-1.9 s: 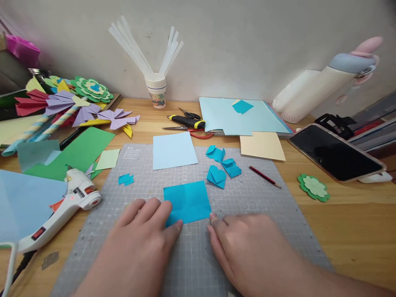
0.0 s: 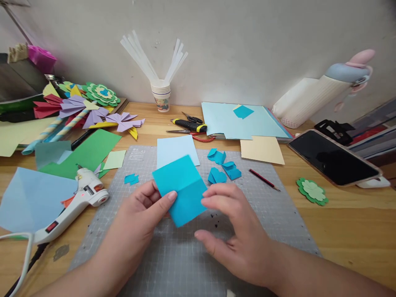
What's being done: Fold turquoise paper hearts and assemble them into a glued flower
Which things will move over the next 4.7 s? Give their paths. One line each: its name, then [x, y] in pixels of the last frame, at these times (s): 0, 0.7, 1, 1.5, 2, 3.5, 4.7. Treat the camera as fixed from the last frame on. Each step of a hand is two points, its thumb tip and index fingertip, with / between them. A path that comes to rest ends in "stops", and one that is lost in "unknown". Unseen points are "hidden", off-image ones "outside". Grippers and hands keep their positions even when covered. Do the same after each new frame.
turquoise origami paper sheet: [181, 190] [210, 177] [210, 180] [190, 206] stops
left hand: [179, 191]/[176, 195] [199, 229]/[191, 190] outside [179, 225]/[187, 227] [173, 249]/[191, 235] [174, 251]/[193, 231] [174, 253]/[193, 238]
right hand: [204, 231]/[201, 207] [227, 182]/[223, 181] [228, 184]/[224, 184] [201, 226]/[196, 230] [199, 212]/[205, 215] [203, 206]/[204, 212] [203, 205]/[205, 211]

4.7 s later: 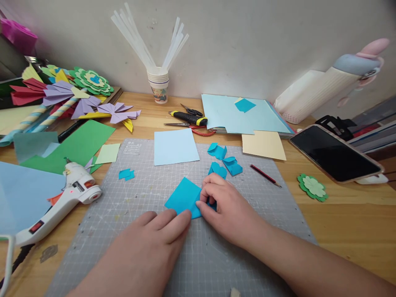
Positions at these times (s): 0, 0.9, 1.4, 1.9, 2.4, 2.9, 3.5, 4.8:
left hand: [171, 252]/[192, 236] [170, 258]/[190, 234] [171, 258]/[193, 232] [170, 247]/[184, 238] [175, 244]/[180, 244] [180, 228]/[184, 229] [182, 217]/[189, 208] [183, 219]/[192, 227]
right hand: [203, 201]/[205, 208] [201, 207]/[202, 210] [213, 235]/[201, 218] [224, 244]/[208, 218] [195, 242]/[185, 221] [204, 208]/[197, 198] [205, 207]/[195, 199] [206, 211]/[196, 218]

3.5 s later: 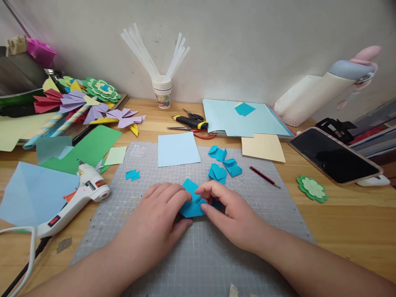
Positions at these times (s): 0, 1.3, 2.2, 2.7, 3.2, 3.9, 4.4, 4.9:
left hand: [184, 214]/[191, 206] [185, 216]/[193, 224] [181, 219]/[183, 226] [183, 206]/[176, 206] [183, 202]/[172, 205] stops
right hand: [205, 205]/[196, 197] [206, 208]/[197, 215] [208, 223]/[192, 225] [209, 223]/[192, 225] [205, 228]/[190, 227] [203, 232]/[187, 224] [204, 232]/[186, 224] [207, 233]/[186, 225]

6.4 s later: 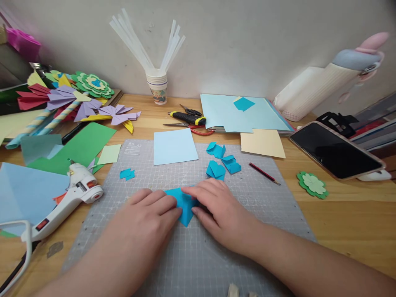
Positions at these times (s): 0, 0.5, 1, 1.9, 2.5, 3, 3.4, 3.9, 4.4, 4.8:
turquoise origami paper sheet: [184, 204] [184, 206] [185, 206] [187, 206] [188, 205] [187, 205] [188, 205] [186, 205] [188, 209] [192, 212]
left hand: [174, 219]/[182, 220] [175, 223]/[183, 224] [171, 222]/[184, 220] [172, 227]/[183, 225] [174, 222]/[187, 221] [172, 222]/[186, 220] [177, 220]/[179, 218] [168, 198]/[159, 195] [173, 213]/[180, 218] [182, 231]/[190, 223]
right hand: [196, 209]/[182, 196] [196, 206]/[190, 201] [196, 205]/[190, 203] [187, 260]/[184, 256] [190, 252]/[185, 242] [209, 214]/[215, 227] [188, 247]/[181, 234] [190, 247]/[181, 234] [200, 214]/[196, 206] [205, 210]/[200, 203]

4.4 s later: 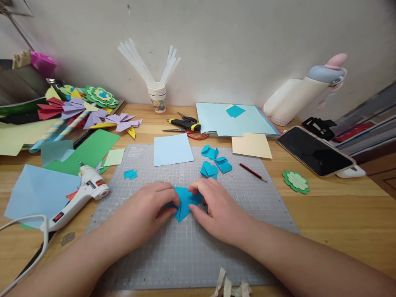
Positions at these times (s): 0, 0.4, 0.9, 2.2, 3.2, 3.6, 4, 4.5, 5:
turquoise origami paper sheet: [184, 202] [187, 204] [177, 180] [183, 200] stops
left hand: [171, 206]/[177, 210] [179, 221]/[186, 214] [176, 187]/[171, 191] [176, 209]/[176, 215] [183, 210]/[174, 220] [179, 201]/[172, 209] [180, 202]/[169, 211] [179, 200]/[168, 210] [180, 202]/[186, 199]
right hand: [194, 206]/[190, 199] [198, 203]/[194, 196] [191, 213]/[185, 204] [193, 207]/[193, 213] [189, 210]/[196, 214] [190, 201]/[197, 207] [190, 198]/[197, 206] stops

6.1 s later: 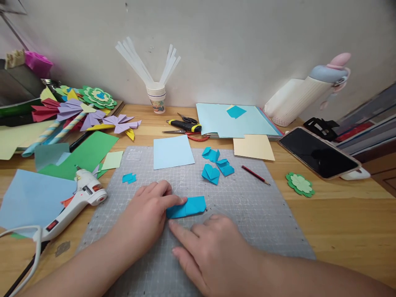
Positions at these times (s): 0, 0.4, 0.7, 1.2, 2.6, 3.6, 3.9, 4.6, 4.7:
turquoise origami paper sheet: [186, 207] [186, 207] [187, 207] [184, 209] [189, 229] [186, 218] [187, 218] [189, 222] [190, 224]
left hand: [165, 205]/[185, 204] [161, 205]/[186, 204] [160, 205]/[185, 204] [179, 221]/[188, 206] [185, 213]/[184, 213] [187, 206]/[178, 217] [185, 206]/[177, 219] [187, 208]/[179, 221] [188, 209]/[180, 223]
right hand: [176, 251]/[169, 222] [190, 238]/[185, 212] [203, 233]/[199, 219] [194, 216]/[196, 213] [191, 214]/[197, 227] [189, 208]/[195, 217] [189, 209]/[195, 217] [191, 210]/[197, 221] [192, 212]/[199, 223]

